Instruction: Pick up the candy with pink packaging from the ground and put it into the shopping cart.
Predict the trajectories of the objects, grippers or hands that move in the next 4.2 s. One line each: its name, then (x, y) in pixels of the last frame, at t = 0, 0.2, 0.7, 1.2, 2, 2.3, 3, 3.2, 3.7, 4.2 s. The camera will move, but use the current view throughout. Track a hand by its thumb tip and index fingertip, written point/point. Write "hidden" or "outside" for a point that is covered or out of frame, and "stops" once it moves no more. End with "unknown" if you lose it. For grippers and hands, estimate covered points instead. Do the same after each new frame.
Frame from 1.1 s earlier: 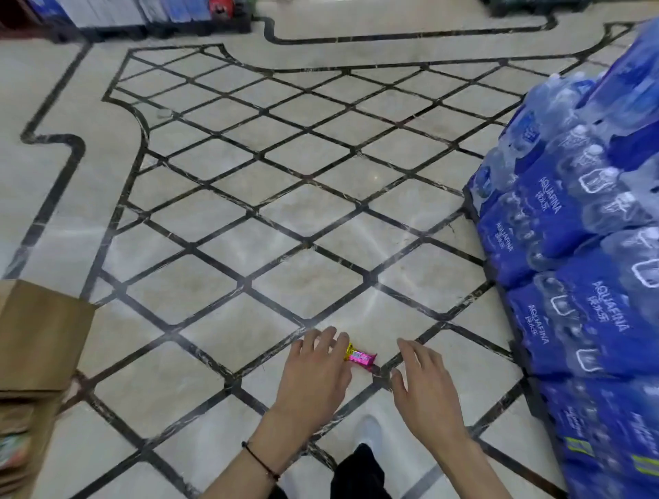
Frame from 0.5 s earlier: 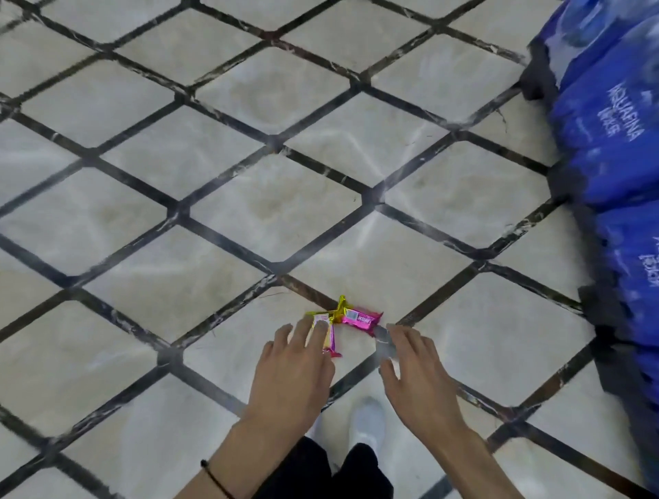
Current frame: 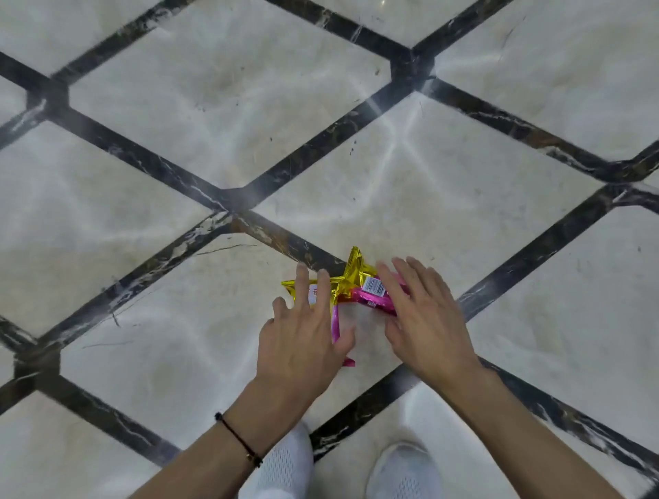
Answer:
pink and gold candy packet: (321, 314) (318, 315) (281, 341) hidden hidden hidden hidden hidden hidden hidden
pink and gold candy packet: (377, 290) (371, 287) (421, 297) hidden hidden hidden hidden hidden hidden hidden
left hand: (354, 318)/(324, 266) (341, 324)/(319, 279) (307, 372)/(293, 294) unknown
right hand: (390, 323)/(383, 268) (379, 310)/(375, 263) (414, 337)/(436, 260) unknown

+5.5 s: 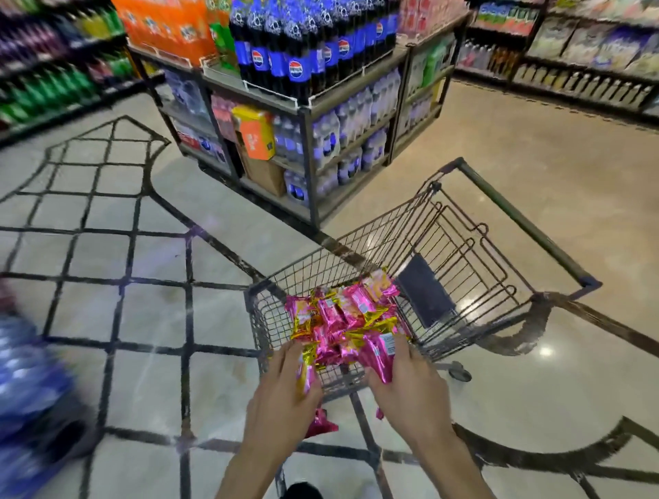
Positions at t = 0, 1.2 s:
pink and gold candy packet: (308, 383) (298, 336)
pink and gold candy packet: (380, 355) (347, 301)
left hand: (319, 374)/(303, 339) (321, 333)/(308, 318)
right hand: (363, 362)/(396, 324) (339, 306)/(352, 293)

